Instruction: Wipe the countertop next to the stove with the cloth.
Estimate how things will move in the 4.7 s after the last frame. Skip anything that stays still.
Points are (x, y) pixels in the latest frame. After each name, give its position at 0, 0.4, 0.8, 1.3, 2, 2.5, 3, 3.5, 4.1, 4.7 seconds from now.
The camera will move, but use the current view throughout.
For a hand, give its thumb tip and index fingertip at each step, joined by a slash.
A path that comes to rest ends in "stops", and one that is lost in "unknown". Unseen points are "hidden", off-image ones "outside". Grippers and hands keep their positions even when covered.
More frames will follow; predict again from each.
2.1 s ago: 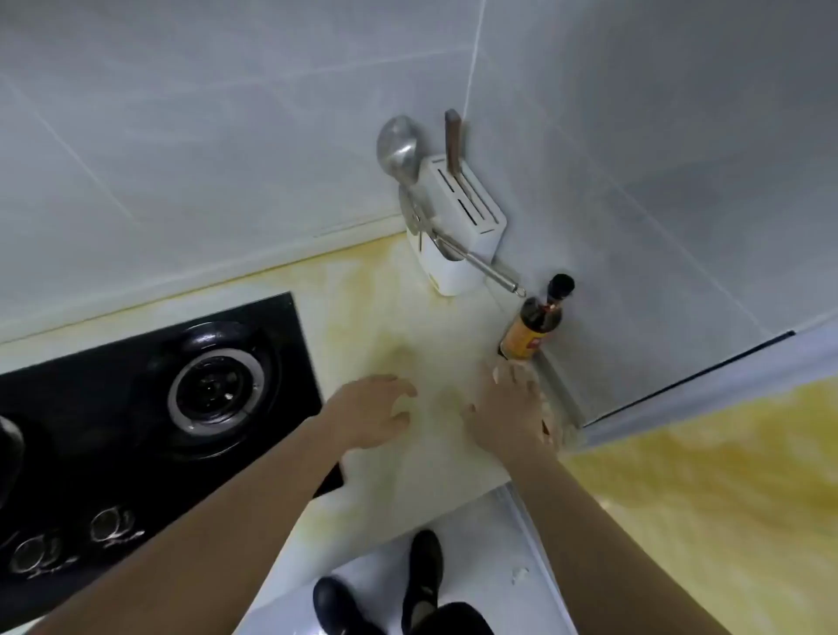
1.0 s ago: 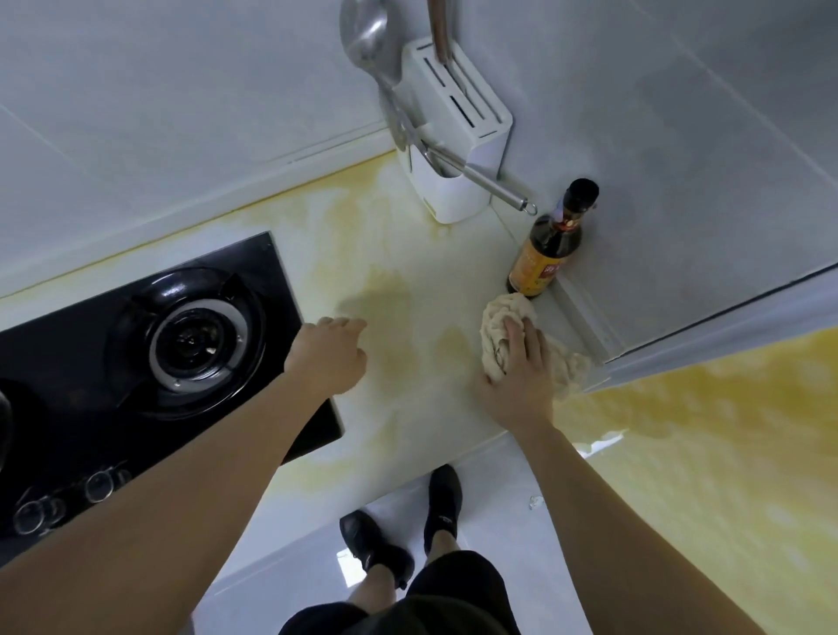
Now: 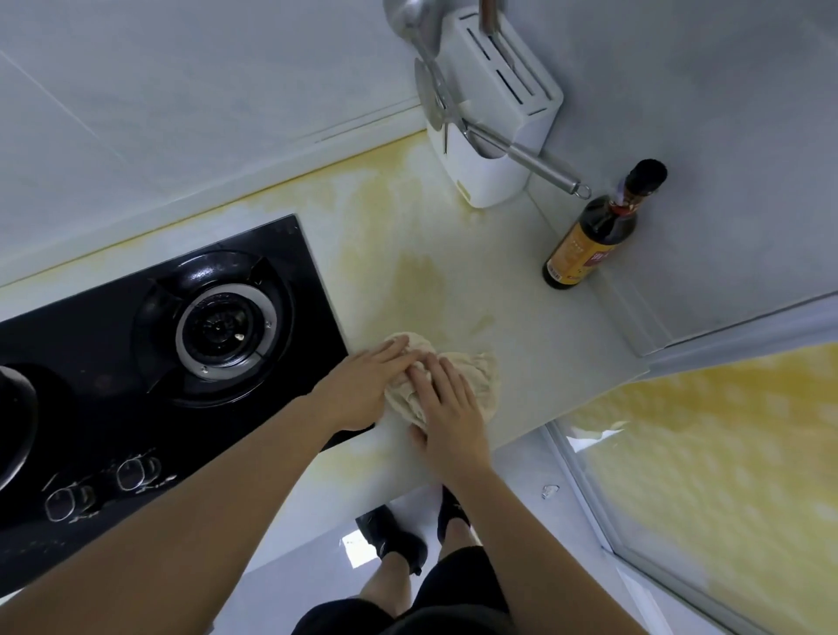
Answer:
beige cleaning cloth: (439, 380) (552, 359) (421, 337) (446, 337) (440, 297) (413, 309) (505, 256) (440, 241) (385, 241) (331, 224)
left hand: (380, 387)/(418, 343) (515, 337)/(540, 312) (372, 328)/(401, 295) (406, 329)/(425, 291) (411, 299)/(429, 260) (378, 329)/(382, 290) (463, 263)/(479, 223) (305, 267)/(300, 246) (291, 246)/(271, 200) (278, 245)/(272, 204)
right hand: (418, 428)/(417, 367) (510, 372)/(539, 335) (375, 359)/(396, 320) (407, 360)/(430, 321) (403, 322)/(432, 285) (373, 345)/(388, 298) (481, 265)/(515, 244) (421, 260)/(439, 229) (370, 269)/(383, 233) (316, 253)/(321, 225)

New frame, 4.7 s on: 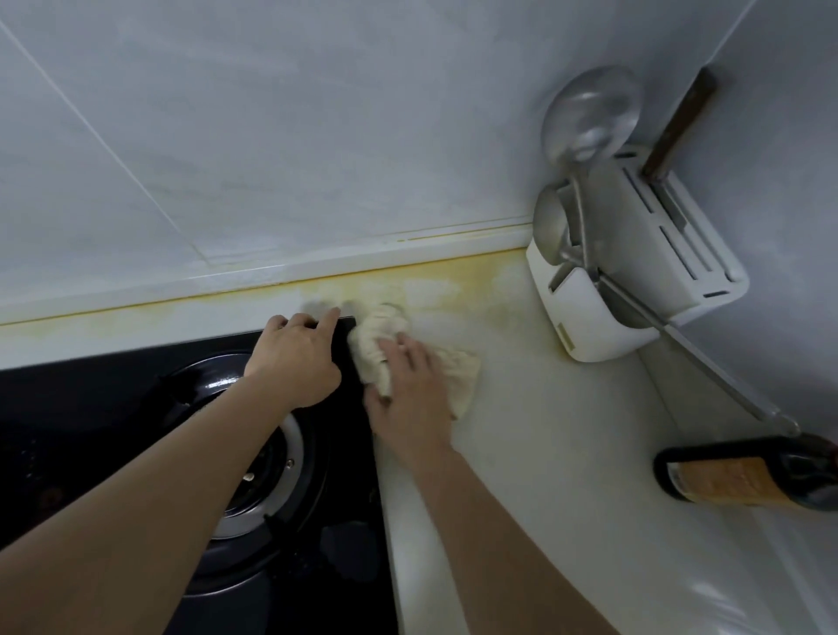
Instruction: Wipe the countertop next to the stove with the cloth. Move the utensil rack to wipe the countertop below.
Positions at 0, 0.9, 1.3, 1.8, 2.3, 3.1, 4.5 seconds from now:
beige cleaning cloth: (406, 360) (498, 324) (408, 372) (405, 382) (423, 390) (428, 428) (475, 384)
white utensil rack with utensils: (631, 262) (631, 262) (631, 262) (631, 262) (611, 266) (619, 311) (652, 459)
left hand: (327, 358)/(332, 304) (327, 349)/(338, 303) (322, 352)/(332, 299) (514, 367)/(494, 309) (451, 431)/(427, 363) (447, 442)/(426, 392) (465, 346)/(509, 356)
right hand: (374, 384)/(385, 344) (465, 337)/(493, 304) (366, 408)/(380, 355) (709, 233)/(765, 188) (631, 277)/(703, 243) (657, 326)/(703, 288) (762, 545)/outside

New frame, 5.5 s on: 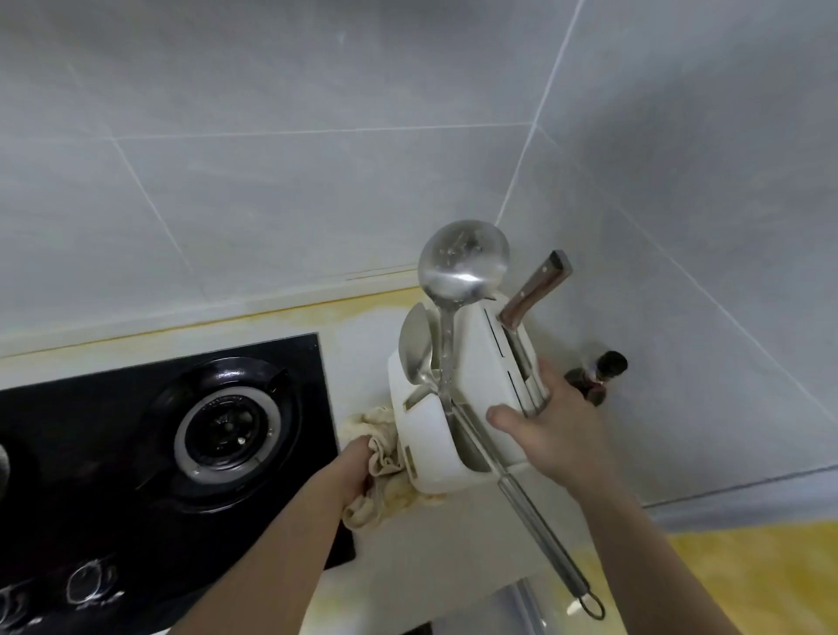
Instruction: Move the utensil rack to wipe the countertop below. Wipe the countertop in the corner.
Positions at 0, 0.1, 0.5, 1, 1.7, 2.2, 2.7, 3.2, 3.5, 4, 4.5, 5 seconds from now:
beige cleaning cloth: (380, 465) (376, 466) (354, 412) (450, 483) (440, 453) (415, 448) (410, 440) (411, 423) (405, 410) (430, 377) (466, 318) (464, 314)
white utensil rack with utensils: (463, 395) (474, 400) (528, 502) (576, 526) (577, 488) (561, 460) (561, 460) (520, 426) stops
left hand: (384, 434)/(404, 458) (373, 435)/(390, 454) (348, 394)/(365, 408) (462, 440)/(477, 480) (448, 414)/(463, 453) (421, 406)/(439, 437) (409, 401)/(436, 427) (407, 457)/(426, 422) (415, 480)/(429, 450) (449, 415)/(456, 400) (491, 336)/(496, 313) (490, 327)/(493, 305)
right hand: (491, 410)/(527, 357) (496, 417)/(536, 366) (544, 526)/(606, 465) (586, 557)/(660, 516) (590, 512)/(659, 486) (571, 479)/(644, 449) (582, 476)/(610, 444) (440, 453)/(443, 434) (445, 422)/(431, 412) (474, 396)/(476, 382) (451, 393)/(466, 370) (456, 368)/(479, 356)

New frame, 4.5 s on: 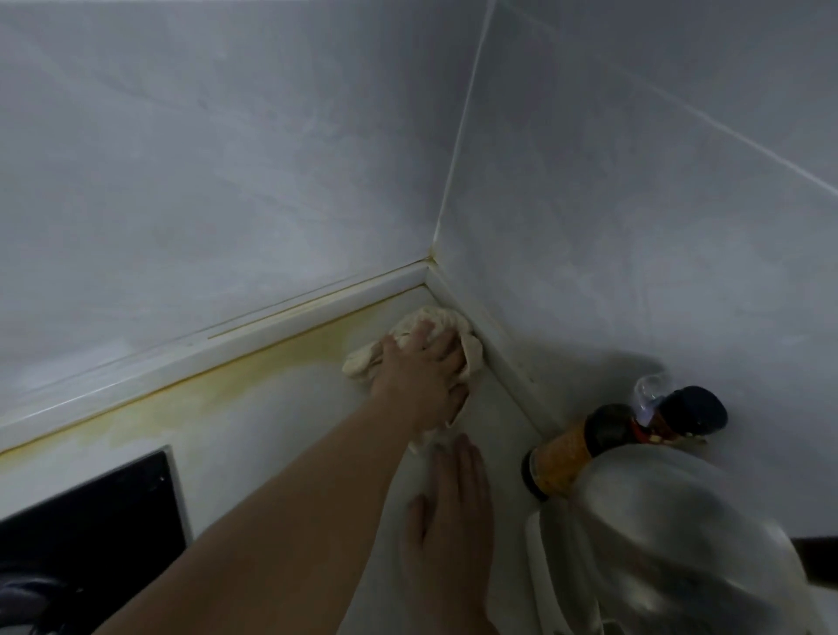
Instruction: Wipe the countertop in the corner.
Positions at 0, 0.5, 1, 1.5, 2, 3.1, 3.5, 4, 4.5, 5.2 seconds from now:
beige cleaning cloth: (422, 356) (418, 349) (392, 325) (271, 381) (320, 365) (411, 310) (393, 304) (266, 364) (159, 413) (185, 431)
left hand: (466, 380)/(465, 339) (462, 365)/(458, 326) (435, 325)/(437, 297) (330, 377)/(323, 340) (377, 367)/(386, 329) (441, 299)/(442, 271) (433, 288)/(434, 265) (294, 356)/(300, 325) (151, 432)/(173, 384) (268, 413)/(264, 371)
right hand: (424, 497)/(438, 447) (423, 446)/(453, 412) (422, 447)/(452, 412) (418, 441)/(449, 403) (370, 398)/(422, 356) (355, 418)/(424, 356) (357, 411)/(421, 357) (352, 411)/(427, 353) (349, 415)/(426, 359) (347, 418)/(423, 361)

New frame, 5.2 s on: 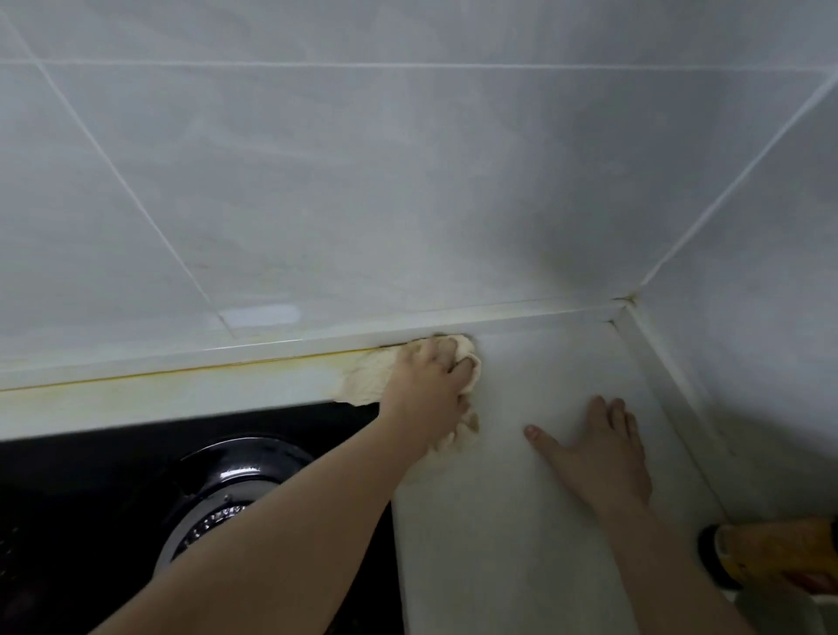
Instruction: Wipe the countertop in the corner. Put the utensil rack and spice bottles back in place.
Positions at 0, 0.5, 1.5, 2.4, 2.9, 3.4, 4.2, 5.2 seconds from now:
beige cleaning cloth: (412, 386) (346, 398) (379, 382) (419, 373) (427, 626) outside stops
white utensil rack with utensils: (786, 615) (786, 615) (786, 615) (786, 615) (786, 615) (786, 615) outside (622, 414)
left hand: (465, 394)/(466, 358) (395, 367)/(387, 348) (401, 374)/(418, 358) (416, 384)/(431, 379) outside/(450, 625) outside outside (578, 465)/(582, 490)
right hand: (530, 423)/(607, 395) (529, 423)/(608, 393) (532, 427)/(611, 398) (484, 486)/(467, 481) outside outside outside (696, 482)/(754, 451)

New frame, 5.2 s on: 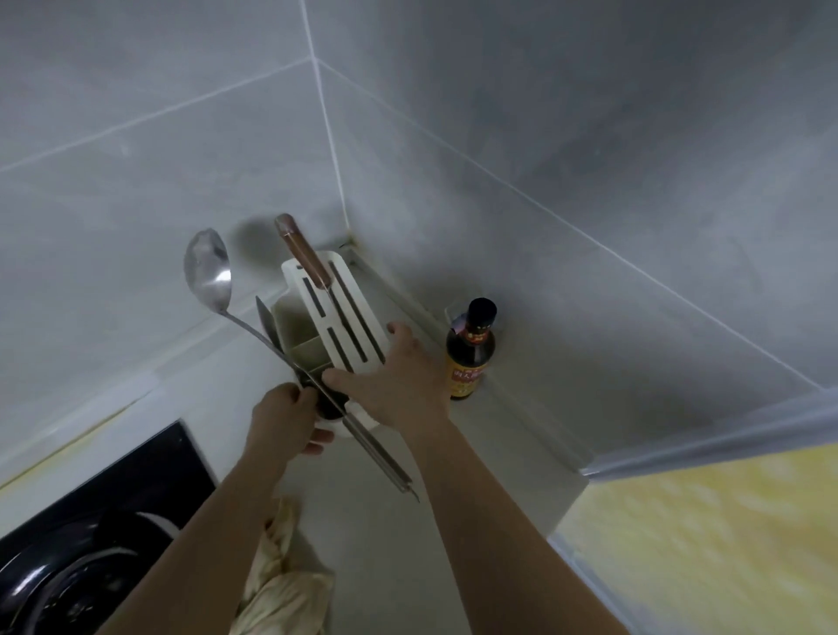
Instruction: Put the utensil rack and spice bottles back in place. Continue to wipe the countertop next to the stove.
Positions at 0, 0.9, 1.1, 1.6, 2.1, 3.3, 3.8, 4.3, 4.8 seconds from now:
beige cleaning cloth: (281, 583) (281, 583) (281, 583) (281, 583) (281, 583) (281, 583) (281, 583) (255, 609) (344, 473)
white utensil rack with utensils: (327, 340) (318, 304) (321, 294) (318, 281) stops
dark sauce bottle with orange label: (469, 351) (462, 349) (463, 347) (461, 347) (460, 345) (263, 370) (234, 344) (231, 332) (231, 332)
left hand: (308, 390)/(319, 404) (256, 312)/(252, 326) (272, 293)/(252, 312) (291, 332)/(296, 332) (343, 358)/(334, 322) (286, 411)/(261, 372) (258, 367)/(228, 356) (250, 390)/(203, 362) (326, 477)/(321, 441)
right hand: (330, 368)/(389, 325) (451, 358)/(492, 327) (449, 357)/(489, 328) (447, 357)/(486, 334) (446, 359)/(485, 338) (246, 385)/(288, 341) (288, 409)/(304, 401) outside/(211, 553) (331, 511)/(355, 428)

